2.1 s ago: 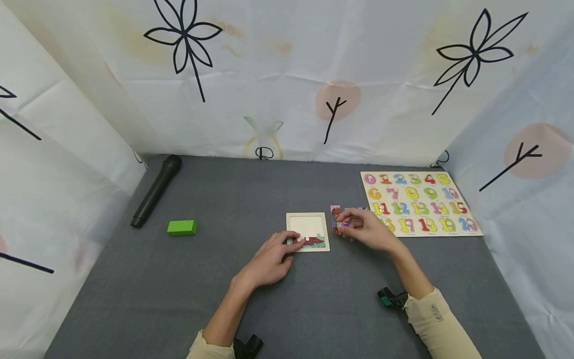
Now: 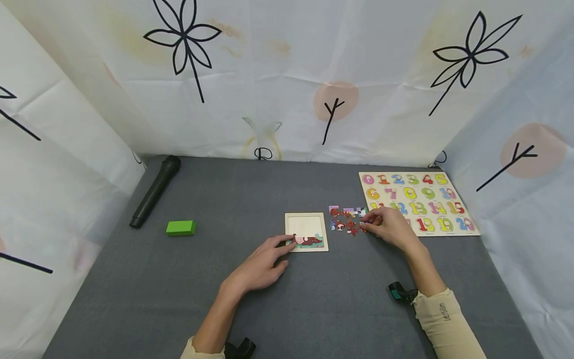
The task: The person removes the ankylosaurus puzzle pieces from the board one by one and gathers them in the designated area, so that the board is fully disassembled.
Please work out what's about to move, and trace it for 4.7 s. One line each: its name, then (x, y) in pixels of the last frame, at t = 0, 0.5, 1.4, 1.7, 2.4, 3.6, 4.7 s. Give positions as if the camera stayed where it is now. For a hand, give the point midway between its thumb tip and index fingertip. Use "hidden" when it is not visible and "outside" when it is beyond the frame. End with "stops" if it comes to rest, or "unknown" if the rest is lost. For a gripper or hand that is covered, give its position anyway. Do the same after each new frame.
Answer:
green corner puzzle piece with red dinosaur tail: (294, 239) (294, 239) (294, 239) (294, 239) (294, 241) (296, 240) (319, 232)
left hand: (291, 253) (288, 260) (289, 265) (288, 265) (288, 264) (302, 267) (301, 269)
right hand: (362, 225) (351, 224) (296, 239) (292, 242) (293, 242) (293, 238) (320, 228)

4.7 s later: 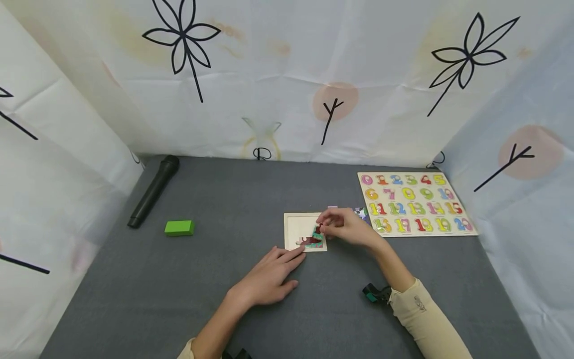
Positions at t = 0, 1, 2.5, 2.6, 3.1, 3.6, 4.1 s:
green corner puzzle piece with red dinosaur tail: (318, 232) (337, 241) stops
red and green edge puzzle piece: (307, 241) (307, 241) (306, 243) (306, 243) (306, 243) (315, 236) (343, 239)
left hand: (300, 269) (300, 270) (322, 279) (323, 278) (323, 278) (321, 275) (318, 274)
right hand: (319, 229) (336, 237) (300, 240) (300, 241) (300, 240) (310, 232) (342, 236)

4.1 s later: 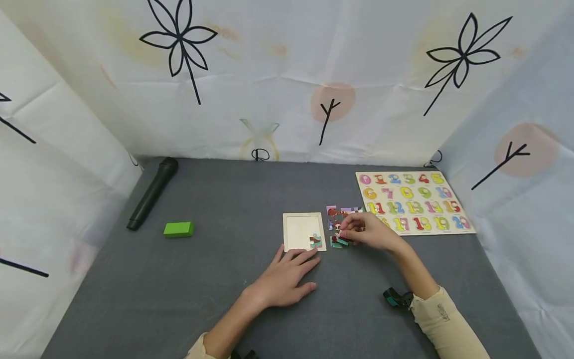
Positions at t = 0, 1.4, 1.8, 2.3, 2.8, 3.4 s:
red and green edge puzzle piece: (342, 238) hidden hidden hidden hidden (353, 243)
teal and red corner puzzle piece: (316, 241) (316, 241) (316, 241) (316, 242) (340, 232) (371, 245)
left hand: (317, 273) (289, 259) (289, 255) unknown
right hand: (340, 235) (318, 243) (314, 243) (316, 239) (338, 235) (371, 240)

